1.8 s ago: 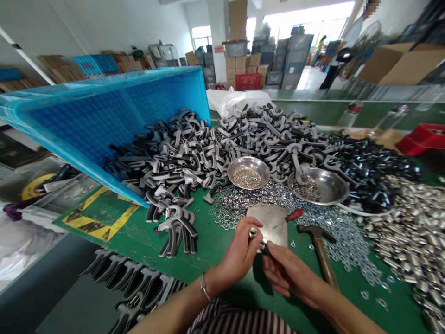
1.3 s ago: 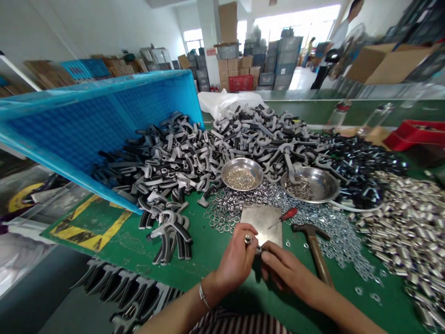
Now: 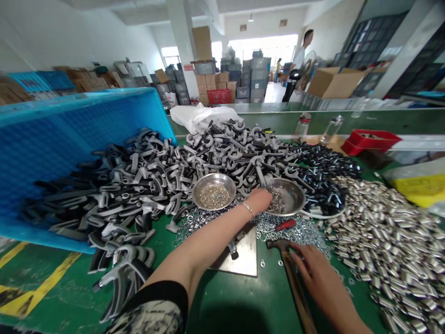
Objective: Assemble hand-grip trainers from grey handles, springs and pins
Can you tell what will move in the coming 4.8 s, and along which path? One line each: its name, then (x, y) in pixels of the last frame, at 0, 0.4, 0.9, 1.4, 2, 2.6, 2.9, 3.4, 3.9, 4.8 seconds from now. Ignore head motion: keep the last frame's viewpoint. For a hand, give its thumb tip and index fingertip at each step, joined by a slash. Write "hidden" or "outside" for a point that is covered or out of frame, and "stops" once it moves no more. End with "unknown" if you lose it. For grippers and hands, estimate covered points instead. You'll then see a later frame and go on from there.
grey and black grip handle with spring and knob: (234, 249) (234, 249) (234, 249) (230, 246) (230, 244) (230, 245) (240, 260) (238, 261) (237, 262) (214, 311)
hooked grey and black grip handle: hidden hidden hidden hidden hidden hidden hidden hidden (201, 151) (239, 305)
wooden-handled claw hammer: (291, 275) (290, 274) (267, 270) (282, 250) (269, 234) (258, 237) (276, 244) stops
left hand: (268, 201)/(268, 204) (275, 198)/(275, 200) (254, 297)/(253, 298) (228, 233)/(229, 236) (239, 258)/(224, 224) (235, 258)/(223, 223) (243, 290)/(233, 240) (206, 161)/(211, 161) (205, 157)/(204, 149) (212, 278)/(222, 286)
right hand: (294, 256)/(289, 245) (290, 283)/(289, 261) (267, 290)/(261, 282) (278, 266)/(275, 254) (269, 259)/(261, 230) (261, 251)/(253, 231) (248, 252)/(245, 250) unknown

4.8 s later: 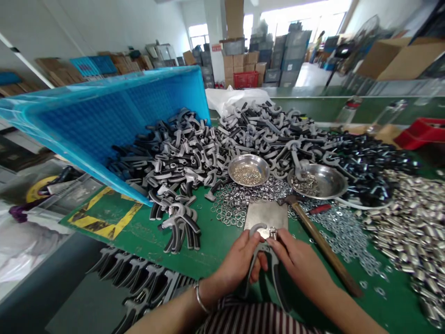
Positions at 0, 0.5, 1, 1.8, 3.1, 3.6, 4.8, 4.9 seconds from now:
grey and black grip handle with spring and knob: (254, 261) (263, 251) (277, 273) (265, 226) stops
hooked grey and black grip handle: (275, 262) (275, 257) (282, 259) (277, 211) (277, 211) hidden (274, 206) (273, 206)
wooden-handled claw hammer: (312, 231) (312, 231) (312, 231) (312, 231) (312, 231) hidden (307, 212) (305, 215)
left hand: (261, 232)/(265, 242) (267, 244)/(268, 244) unknown
right hand: (271, 239)/(275, 246) (275, 247)/(276, 254) (280, 262)/(274, 252) (315, 187)/(314, 189) (322, 185)/(318, 188) (285, 204)/(284, 209) (307, 221)/(303, 209) (309, 225)/(302, 210)

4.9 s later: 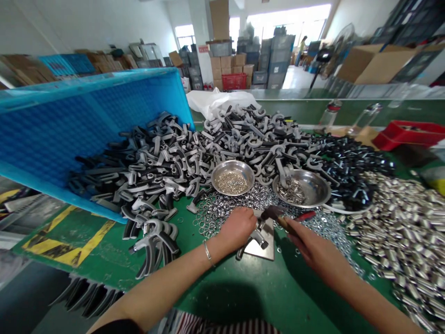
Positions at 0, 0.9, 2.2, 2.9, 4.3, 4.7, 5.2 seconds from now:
grey and black grip handle with spring and knob: (250, 240) (248, 239) (246, 234) (245, 235) (245, 233) (243, 240) (243, 240)
hooked grey and black grip handle: (259, 215) (259, 241) (261, 245) (261, 245) (259, 240) stops
wooden-handled claw hammer: (289, 226) (275, 252) stops
red-handled awl: (306, 216) (306, 216) (268, 210) (273, 212) (275, 210) hidden hidden
left hand: (257, 224)/(253, 225) (253, 224)/(250, 209) (251, 241)/(248, 227) (251, 240)/(246, 227) (248, 228)/(244, 219) (227, 181)/(227, 182) (225, 179)/(227, 180)
right hand: (293, 238)/(285, 221) (309, 232)/(310, 241) (259, 217)/(262, 218) (262, 217)/(265, 219) (282, 212)/(288, 212) (238, 186)/(239, 187) (234, 183)/(236, 181)

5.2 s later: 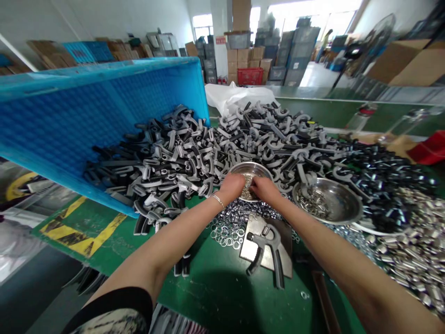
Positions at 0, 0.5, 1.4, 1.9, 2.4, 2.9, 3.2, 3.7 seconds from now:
wooden-handled claw hammer: (322, 291) (322, 291) (322, 291) (322, 291) (334, 286) (347, 280) (313, 264) (342, 274)
left hand: (241, 183)/(242, 183) (247, 188)/(246, 187) (268, 241)/(265, 240) (261, 254)/(270, 243) (250, 195)/(252, 196) (247, 180)/(248, 178) (258, 211)/(258, 211) (269, 223)/(270, 226)
right hand: (249, 187)/(251, 185) (280, 216)/(280, 221) (276, 252)/(267, 242) (292, 263)/(271, 244) unknown

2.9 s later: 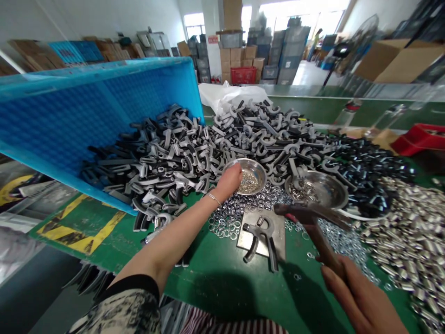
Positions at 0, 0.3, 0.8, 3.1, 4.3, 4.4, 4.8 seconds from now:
grey and black grip handle with spring and knob: (254, 240) (254, 240) (256, 240) (158, 246) hidden hidden hidden
hooked grey and black grip handle: (270, 244) (270, 244) (272, 244) (180, 241) (195, 233) stops
wooden-handled claw hammer: (322, 244) (297, 239) (321, 245) hidden (320, 276) stops
short grey and black grip handle: (204, 201) (204, 201) (204, 201) (204, 201) (220, 194) (231, 207) (305, 275)
silver coil spring: hidden hidden hidden hidden hidden (382, 251) (339, 264)
left hand: (241, 174)/(242, 173) (252, 202)/(252, 202) (263, 213)/(264, 217) (162, 229)/(168, 217) (217, 197)/(223, 198) (234, 215)/(238, 211) (295, 275)/(297, 277)
right hand: (315, 273)/(312, 269) (303, 262)/(302, 269) (316, 265)/(311, 277) unknown

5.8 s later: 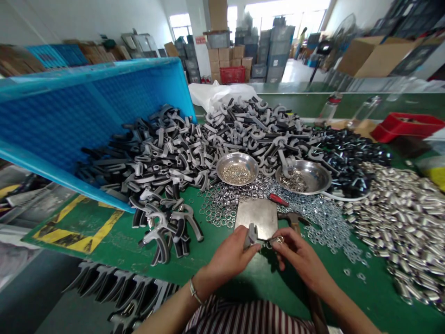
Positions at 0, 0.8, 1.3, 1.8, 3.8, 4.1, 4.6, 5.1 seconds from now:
short grey and black grip handle: (252, 237) (253, 243) (244, 237) (239, 215) (255, 223) (253, 225) (253, 232) (250, 232)
silver coil spring: (276, 241) (271, 241) (249, 238) (233, 203) (247, 208) (244, 211) (247, 217) (253, 225)
adjustment screw with black knob: hidden hidden hidden hidden (362, 178) (288, 228) (271, 238) (262, 238)
left hand: (259, 245)/(254, 241) (260, 250)/(259, 235) (248, 223)/(250, 234) (244, 200)/(247, 210) (258, 208)/(259, 218) (253, 210)/(259, 219) (257, 221)/(259, 229) (259, 227)/(255, 231)
right hand: (274, 243)/(274, 241) (270, 240)/(270, 236) (258, 204)/(256, 206) (266, 200)/(264, 202) (355, 184)/(354, 184) (297, 235)/(294, 226) (273, 246)/(268, 237) (262, 229)/(258, 258)

